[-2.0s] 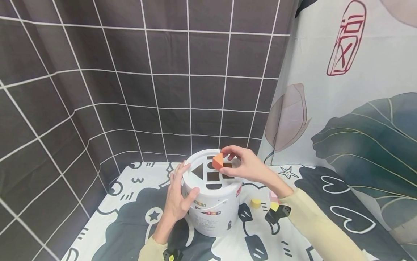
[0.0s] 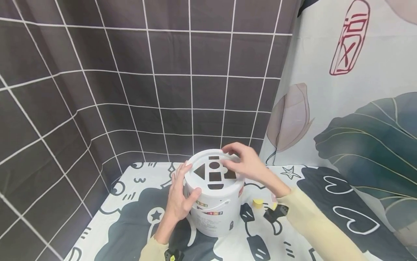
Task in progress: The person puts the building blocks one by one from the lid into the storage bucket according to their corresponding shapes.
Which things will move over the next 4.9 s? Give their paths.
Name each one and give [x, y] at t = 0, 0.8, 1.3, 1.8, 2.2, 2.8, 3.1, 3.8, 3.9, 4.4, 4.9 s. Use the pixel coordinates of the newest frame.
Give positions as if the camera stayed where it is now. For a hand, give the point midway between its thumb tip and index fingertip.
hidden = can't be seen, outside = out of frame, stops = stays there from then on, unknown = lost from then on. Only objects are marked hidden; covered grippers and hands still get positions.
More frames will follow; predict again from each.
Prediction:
yellow half-round block: [258, 203] [258, 203] [258, 203] [258, 203] [258, 203] [258, 203] [258, 203] [259, 203] [259, 203] [261, 198] [263, 190]
right hand: [225, 157] [279, 180] [274, 195] [269, 200] [266, 202] [262, 202] [262, 203] [262, 205] [262, 205] [266, 200] [267, 193]

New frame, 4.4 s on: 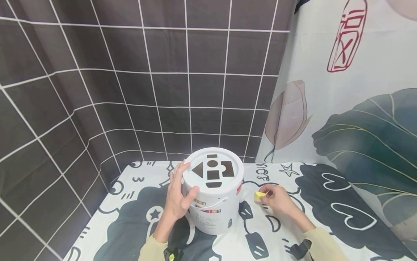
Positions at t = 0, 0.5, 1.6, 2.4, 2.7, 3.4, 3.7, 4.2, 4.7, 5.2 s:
yellow half-round block: [259, 196] [261, 188] [259, 171] [245, 165] [234, 168] [216, 179] [214, 180] [214, 181] hidden hidden
right hand: [264, 198] [265, 191] [264, 172] [251, 167] [239, 170] [222, 181] [219, 183] [218, 183] [242, 170] [271, 181]

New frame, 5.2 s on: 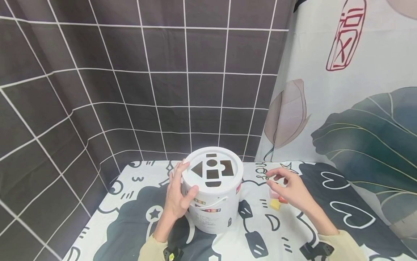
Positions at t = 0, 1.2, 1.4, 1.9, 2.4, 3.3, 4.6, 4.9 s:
yellow cube block: [275, 204] [275, 204] [275, 204] [275, 204] [275, 204] [274, 205] [266, 179] [262, 173]
right hand: [271, 181] [283, 204] [284, 206] [284, 208] [283, 207] [282, 209] [274, 182] [270, 174]

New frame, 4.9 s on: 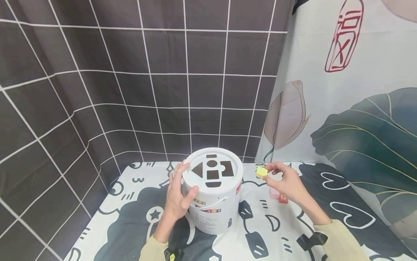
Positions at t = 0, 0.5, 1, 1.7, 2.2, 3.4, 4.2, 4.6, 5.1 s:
yellow cube block: [261, 173] [252, 165] [233, 164] [216, 170] [212, 172] hidden hidden hidden hidden
right hand: [270, 175] [261, 168] [241, 165] [224, 171] [219, 174] [277, 175] [290, 195] [294, 197] [293, 199]

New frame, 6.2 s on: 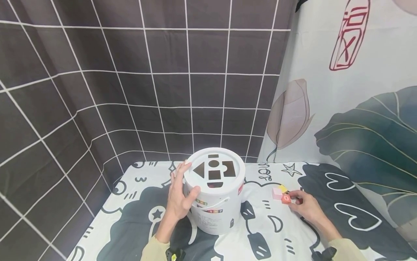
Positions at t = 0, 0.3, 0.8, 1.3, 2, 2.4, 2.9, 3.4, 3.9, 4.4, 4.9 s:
orange cube block with white mark: [286, 199] [286, 200] [287, 200] [285, 191] [275, 177] [270, 172] [261, 165] [242, 162] [223, 165] [215, 169] [213, 174]
right hand: [294, 201] [293, 202] [295, 203] [292, 193] [283, 180] [278, 174] [269, 167] [249, 164] [230, 167] [223, 170] [220, 174]

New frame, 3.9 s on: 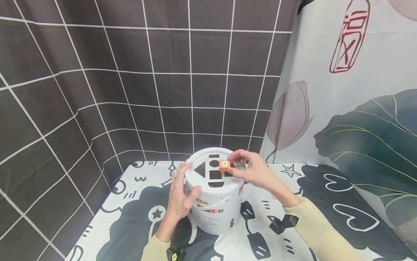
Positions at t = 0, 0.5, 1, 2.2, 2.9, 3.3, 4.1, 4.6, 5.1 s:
orange cube block with white mark: [224, 165] [216, 169] [214, 173] hidden hidden hidden hidden hidden hidden
right hand: [231, 167] [224, 170] [221, 174] [275, 173] [284, 188] [284, 192] stops

